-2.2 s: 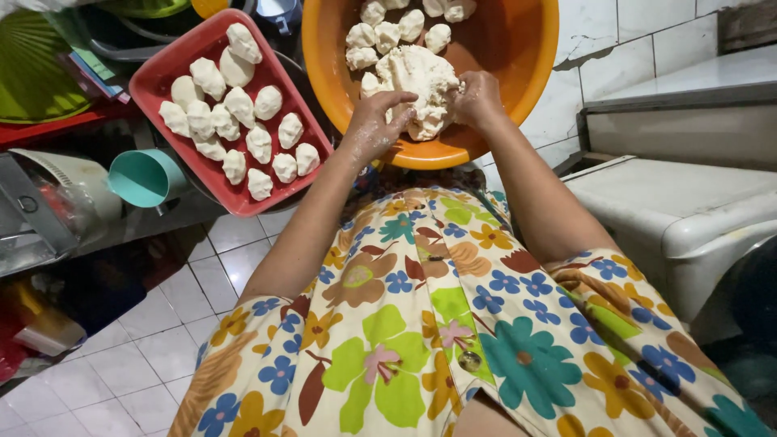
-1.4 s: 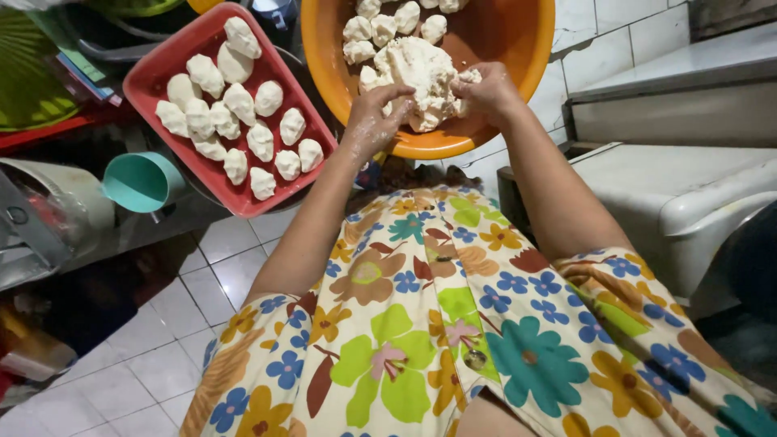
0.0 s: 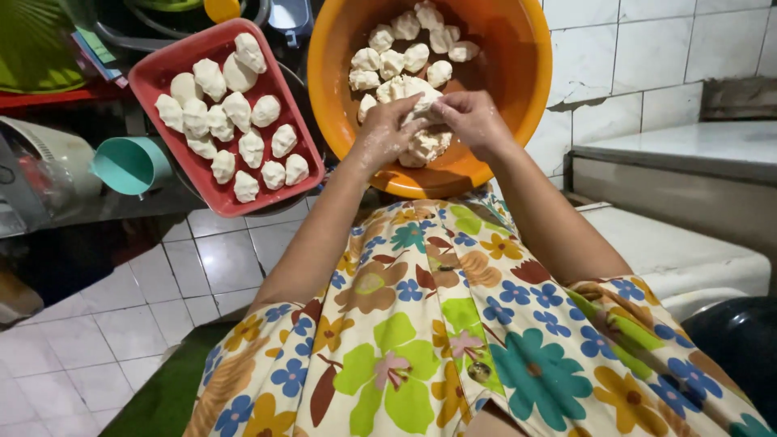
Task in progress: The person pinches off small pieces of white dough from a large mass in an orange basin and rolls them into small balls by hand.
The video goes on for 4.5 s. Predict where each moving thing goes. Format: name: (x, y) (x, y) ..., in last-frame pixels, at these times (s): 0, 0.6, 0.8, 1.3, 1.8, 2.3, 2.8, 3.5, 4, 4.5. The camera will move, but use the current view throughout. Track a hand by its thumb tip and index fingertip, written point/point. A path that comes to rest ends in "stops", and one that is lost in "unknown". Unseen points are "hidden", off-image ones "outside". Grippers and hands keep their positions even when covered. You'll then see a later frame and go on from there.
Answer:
small white dough ball: (425, 106) (428, 98) (418, 103) (424, 100) (416, 101) (386, 115) (401, 113) (405, 101) (400, 89) hidden
left hand: (419, 122)/(423, 101) (434, 125)/(428, 71) (435, 120)/(434, 75) (433, 129)/(420, 58) (432, 111)/(428, 91) (383, 72)/(396, 91) (414, 95)/(417, 83) (394, 70)/(409, 67) (389, 54)/(402, 79) (416, 9)/(421, 5)
right hand: (433, 105)/(428, 109) (432, 99)/(426, 99) (437, 97)/(427, 106) (440, 91)/(439, 86) (434, 94)/(432, 93) (475, 87)/(473, 92) (459, 101)/(457, 96) (449, 106)/(462, 93) (434, 112)/(443, 101) (435, 116)/(443, 93)

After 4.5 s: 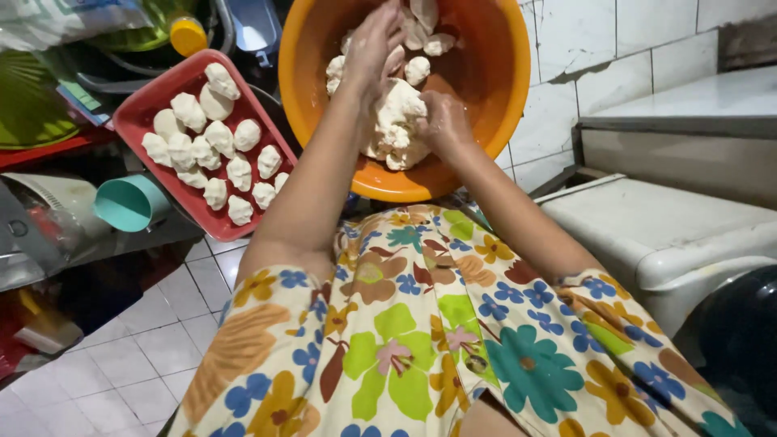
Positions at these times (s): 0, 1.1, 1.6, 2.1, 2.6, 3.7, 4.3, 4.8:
small white dough ball: hidden (423, 114) (401, 107) (379, 103) (407, 112) (410, 104) (407, 100) (405, 108)
left hand: (388, 11)/(393, 5) (438, 142)/(432, 85) (410, 122)/(409, 90) (398, 110)/(398, 86) (410, 128)/(408, 100) (408, 117)/(408, 93) (402, 114)/(405, 90) (402, 115)/(404, 93)
right hand: (419, 117)/(425, 92) (435, 112)/(433, 83) (417, 95)/(416, 88) (437, 115)/(443, 100) (420, 110)/(417, 100) (419, 116)/(423, 111) (412, 110)/(413, 110) (414, 113)/(416, 111)

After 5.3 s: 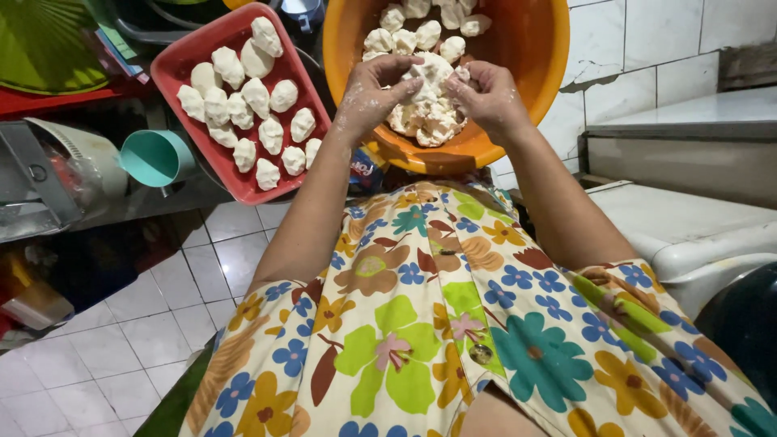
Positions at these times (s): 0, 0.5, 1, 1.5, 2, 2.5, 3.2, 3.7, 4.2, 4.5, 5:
small white dough ball: (432, 76) (432, 78) (409, 86) (411, 72) (398, 70) (480, 77) (387, 26) (411, 76) (362, 70) (329, 66) (271, 59)
left hand: (419, 82)/(423, 63) (421, 83)/(424, 63) (412, 57)/(423, 59) (398, 47)/(414, 36) (386, 25)/(397, 62) (472, 84)/(477, 74) (406, 27)/(395, 16) (414, 66)/(425, 49) (292, 21)/(313, 56) (260, 20)/(268, 13) (390, 63)/(386, 48)
right hand: (445, 81)/(446, 86) (444, 77)/(443, 82) (463, 98)/(462, 85) (505, 78)/(493, 72) (500, 72)/(496, 67) (517, 49)/(516, 43) (479, 74)/(483, 75) (449, 104)/(460, 85) (448, 102)/(457, 91) (471, 98)/(475, 88) (470, 65)/(465, 49)

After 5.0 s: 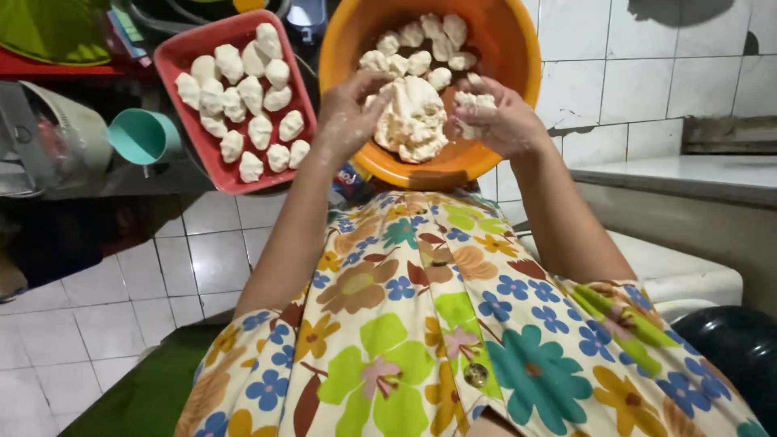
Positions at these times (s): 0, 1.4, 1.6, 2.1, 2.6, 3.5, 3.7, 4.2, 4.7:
small white dough ball: (475, 112) (428, 114) (393, 115) (388, 112) (412, 94) (385, 107) (407, 104) (412, 112) (400, 102)
left hand: (391, 95)/(388, 80) (436, 128)/(431, 106) (414, 120)/(406, 107) (371, 66)/(398, 99) (408, 96)/(405, 83) (367, 62)/(390, 99) (409, 101)/(407, 81) (418, 127)/(417, 102) (407, 106)/(409, 91)
right hand: (466, 106)/(462, 90) (442, 114)/(442, 103) (472, 108)/(468, 99) (436, 134)/(439, 121) (421, 112)/(429, 97) (419, 141)/(424, 125) (434, 110)/(429, 106) (425, 114)/(425, 110) (446, 109)/(443, 112)

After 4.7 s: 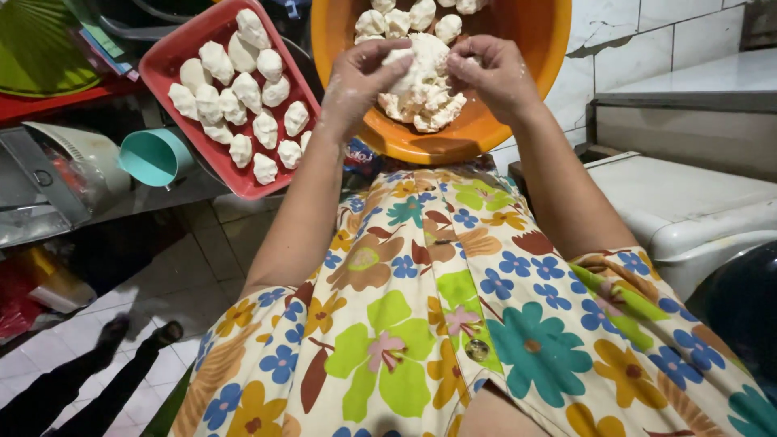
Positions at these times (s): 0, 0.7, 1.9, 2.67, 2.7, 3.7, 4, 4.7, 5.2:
small white dough ball: (397, 63) (382, 69) (393, 52) (347, 68) (352, 72) (371, 58) (363, 32) outside (206, 36)
small white dough ball: hidden hidden hidden hidden hidden (483, 84) (486, 121) (489, 101) hidden
left hand: (406, 66)/(406, 48) (365, 16)/(391, 72) (400, 39)/(403, 31) (354, 46)/(362, 35) (351, 49)/(355, 36) (377, 34)/(390, 39) outside outside (233, 45)/(205, 33)
right hand: (450, 61)/(447, 65) (424, 121)/(443, 114) (430, 94)/(435, 86) (434, 94)/(437, 89) (433, 97)/(438, 91) (489, 51)/(469, 62) (493, 88)/(480, 100) (487, 68)/(476, 79) (451, 58)/(467, 34)

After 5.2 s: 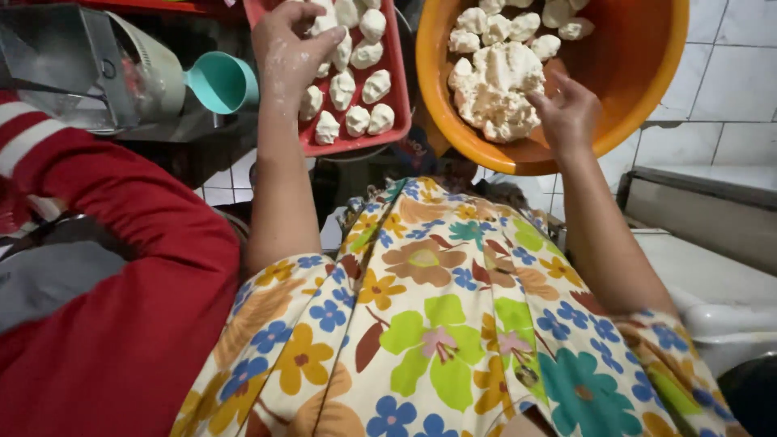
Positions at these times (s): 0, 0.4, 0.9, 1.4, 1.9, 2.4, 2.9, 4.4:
small white dough ball: (323, 16) (327, 42) (329, 56) stops
small white dough ball: hidden hidden hidden hidden (453, 65) (483, 84) (509, 89) (464, 86)
left hand: (339, 29)/(317, 11) (323, 42)/(304, 28) (407, 52)/(403, 40) (554, 86)/(558, 57) (445, 27)/(458, 51) (507, 96)/(513, 68) (533, 103)/(536, 77) (481, 95)/(488, 75)
right hand: (530, 94)/(552, 76) (501, 83)/(514, 76) (530, 98)/(528, 101) (598, 51)/(525, 62) (480, 109)/(473, 127) (545, 104)/(541, 87) (552, 85)/(549, 77) (524, 86)/(525, 86)

